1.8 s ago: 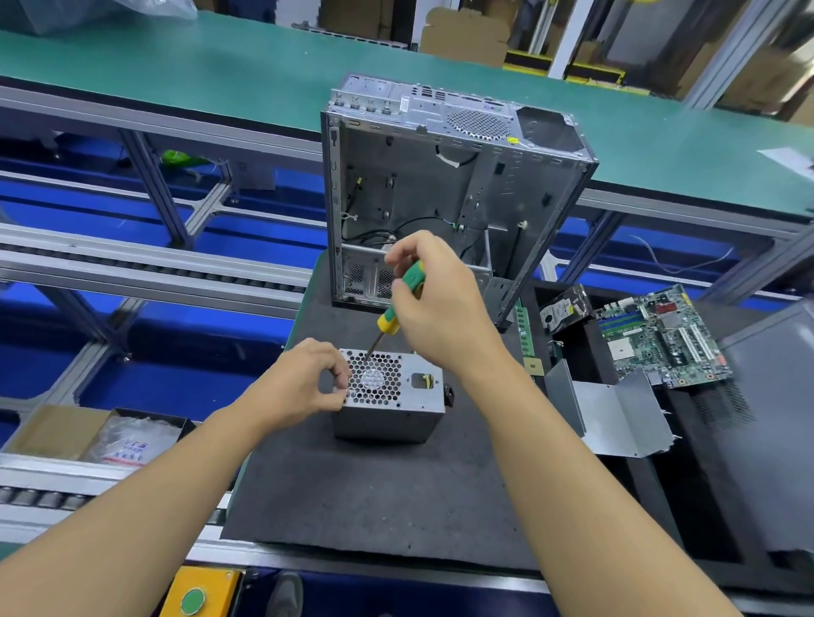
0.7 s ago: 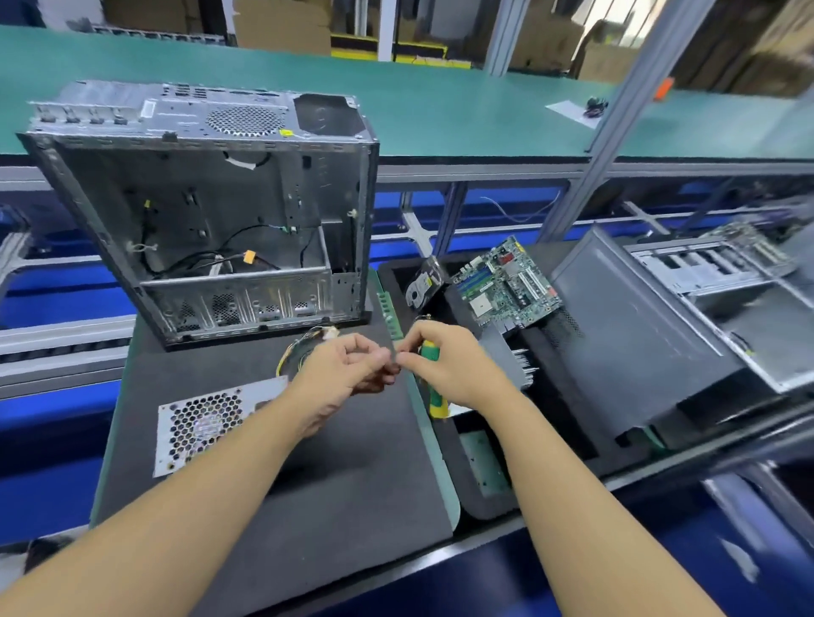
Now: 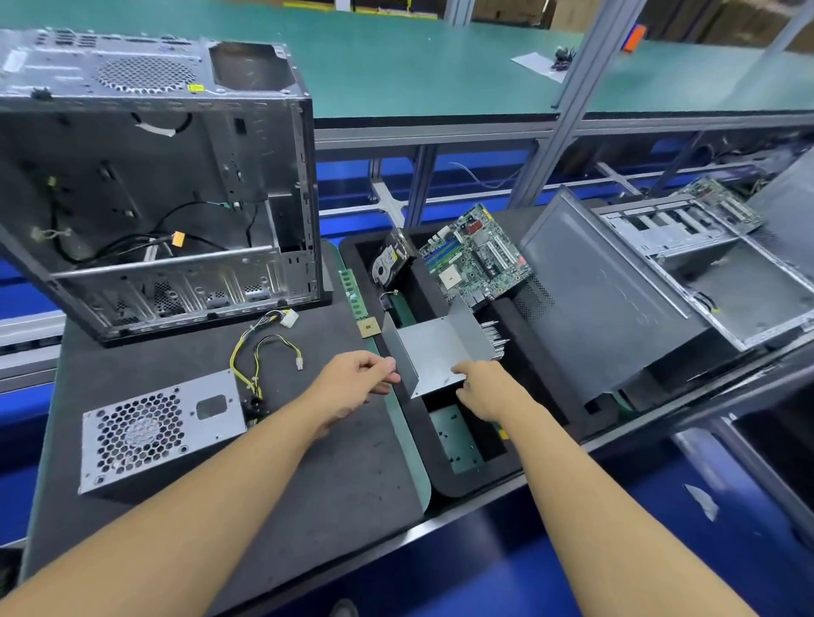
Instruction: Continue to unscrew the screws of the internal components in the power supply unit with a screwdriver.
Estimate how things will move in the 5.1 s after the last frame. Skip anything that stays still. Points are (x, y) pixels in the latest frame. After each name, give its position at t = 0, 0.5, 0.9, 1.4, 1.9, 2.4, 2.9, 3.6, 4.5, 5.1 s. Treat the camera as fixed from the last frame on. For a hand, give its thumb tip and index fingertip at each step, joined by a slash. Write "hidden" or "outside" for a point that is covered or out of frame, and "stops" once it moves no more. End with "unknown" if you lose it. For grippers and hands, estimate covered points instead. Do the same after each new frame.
green and yellow screwdriver: (502, 433) (420, 354) (273, 316) (77, 338) (61, 338) (69, 338) (65, 343) (8, 357) outside outside
left hand: (389, 358)/(396, 368) (328, 344)/(334, 349) (260, 374)/(273, 375) (113, 396)/(120, 382) (101, 417)/(113, 400) (100, 417)/(115, 397) (101, 418)/(118, 398) (102, 419)/(114, 400) (114, 420)/(100, 415) (105, 424)/(84, 421)
right hand: (463, 387)/(454, 368) (395, 299)/(383, 300) (285, 271)/(265, 248) (45, 309)/(68, 274) (47, 306)/(55, 279) (50, 312)/(71, 287) (38, 312)/(65, 284) outside/(1, 305) outside outside

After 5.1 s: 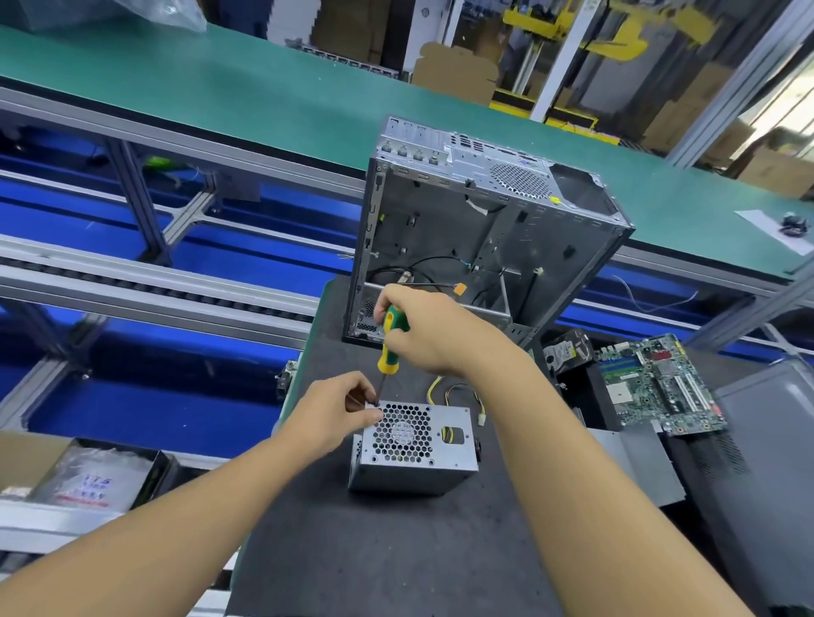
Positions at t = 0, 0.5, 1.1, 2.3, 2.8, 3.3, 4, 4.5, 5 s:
right hand: (395, 334)/(380, 323) (399, 319)/(393, 286) (390, 314)/(406, 306) (372, 312)/(400, 308) (386, 323)/(387, 308) (385, 306)/(396, 305) (367, 310)/(385, 297) (386, 326)/(390, 296) (367, 323)/(394, 326)

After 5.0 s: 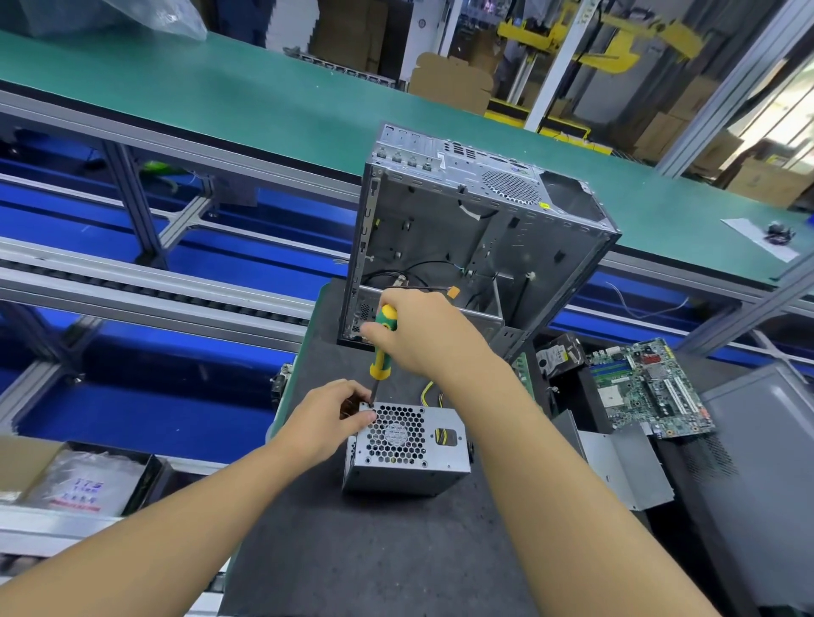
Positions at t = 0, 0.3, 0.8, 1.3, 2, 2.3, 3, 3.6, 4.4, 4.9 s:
right hand: (362, 323)/(389, 326) (392, 336)/(376, 333) (381, 327)/(396, 309) (371, 318)/(363, 310) (395, 332)/(355, 311) (380, 308)/(392, 310) (365, 306)/(405, 306) (367, 312)/(397, 317) (387, 340)/(381, 321) (382, 342)/(380, 324)

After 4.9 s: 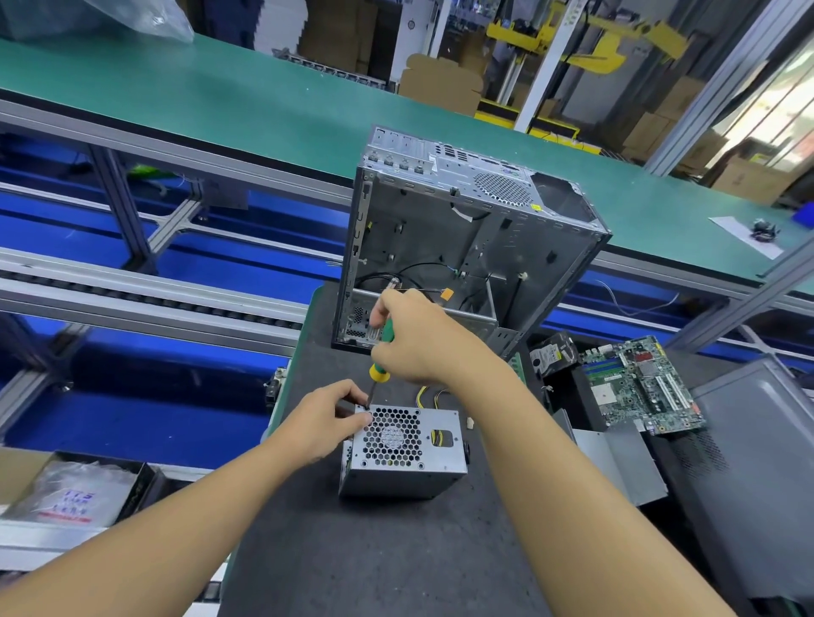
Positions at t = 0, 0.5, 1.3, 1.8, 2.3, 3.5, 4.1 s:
green and yellow screwdriver: (379, 369) (381, 371) (381, 365) (381, 364) (394, 329) (628, 472) (634, 492)
left hand: (369, 413)/(365, 409) (368, 409)/(362, 410) (363, 411)/(365, 409) (370, 405)/(361, 410) (359, 375)/(359, 371) (589, 453)/(593, 468) (595, 448)/(589, 458)
right hand: (377, 346)/(375, 328) (376, 343)/(372, 325) (377, 332)/(374, 322) (379, 339)/(376, 322) (397, 304)/(407, 291) (610, 474)/(608, 470) (629, 492)/(616, 495)

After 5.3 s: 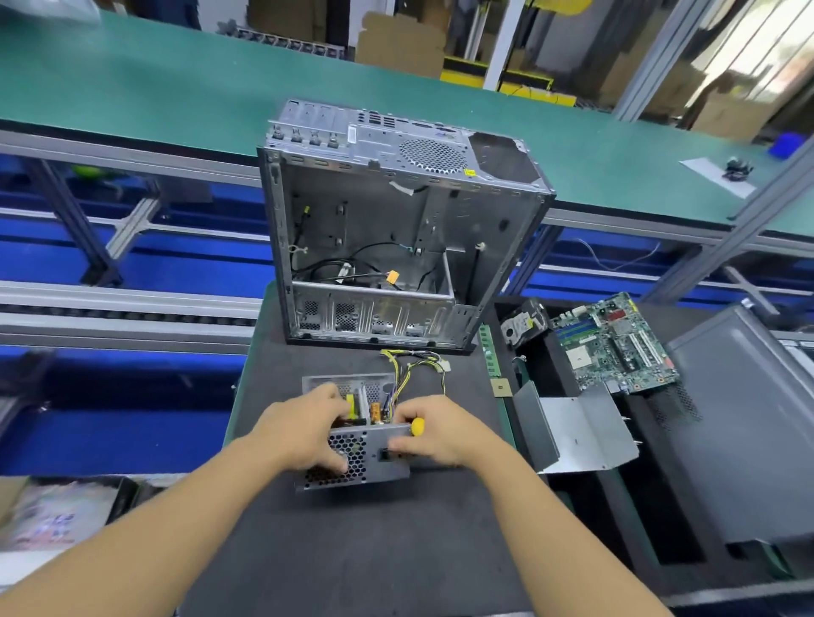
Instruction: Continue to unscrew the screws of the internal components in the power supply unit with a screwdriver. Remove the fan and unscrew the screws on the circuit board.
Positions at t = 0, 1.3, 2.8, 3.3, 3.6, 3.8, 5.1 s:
green and yellow screwdriver: (418, 427) (404, 458) (494, 444) (507, 500) (514, 516) (509, 511) (499, 515)
gray metal power supply unit: (356, 433) (351, 451) (357, 453) (350, 454) (351, 450) stops
small black cooling fan: hidden (341, 478) (455, 428) (443, 431) (446, 445) (455, 441) (447, 434)
left hand: (350, 468)/(338, 426) (342, 444)/(339, 454) (407, 461)/(387, 465) (381, 488)/(396, 474) (385, 458)/(385, 462) (374, 446)/(389, 456) (371, 441)/(399, 442)
right hand: (389, 445)/(405, 440) (359, 460)/(366, 453) (471, 437)/(480, 449) (459, 442)/(464, 452) (458, 458)/(462, 469) (468, 443)/(468, 452) (460, 450)/(458, 459)

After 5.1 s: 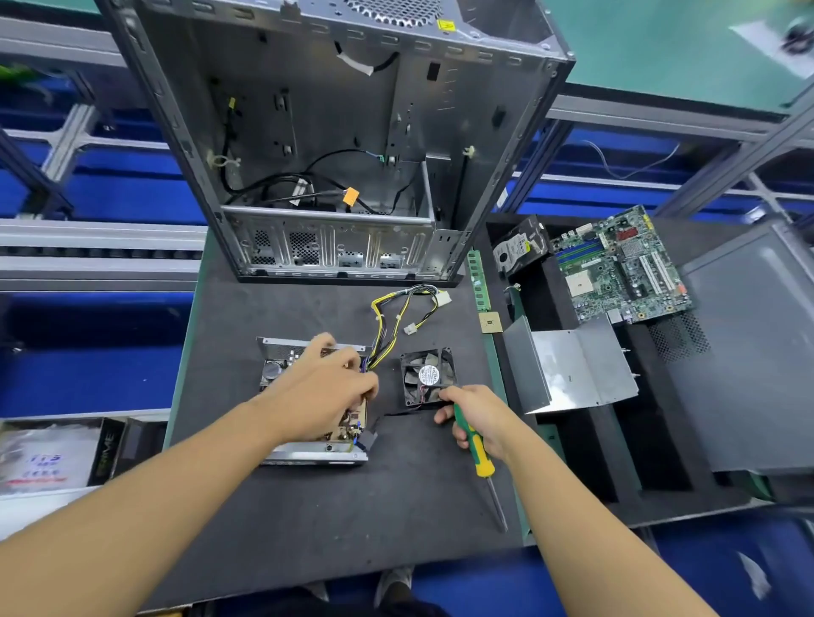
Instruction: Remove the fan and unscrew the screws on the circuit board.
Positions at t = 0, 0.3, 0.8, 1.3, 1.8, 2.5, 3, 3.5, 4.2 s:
green and yellow screwdriver: (482, 461) (482, 458) (484, 458) (482, 457) (475, 452) (442, 405) (436, 405) (433, 407) (430, 413)
gray metal power supply unit: (313, 402) (314, 401) (312, 396) (308, 391) stops
left hand: (340, 393)/(371, 394) (347, 430)/(391, 426) (356, 400)/(363, 396) (349, 386)/(356, 383) (348, 387)/(360, 387) (338, 407)/(336, 396) (340, 401)/(334, 392) (339, 396)/(334, 390) (340, 400)/(336, 397)
right hand: (442, 395)/(440, 403) (442, 394)/(440, 400) (442, 394)/(441, 401) (448, 390)/(443, 401) (436, 385)/(427, 393) (361, 410)/(362, 402) (358, 408)/(368, 409) (356, 411)/(360, 410) (357, 422)/(358, 420)

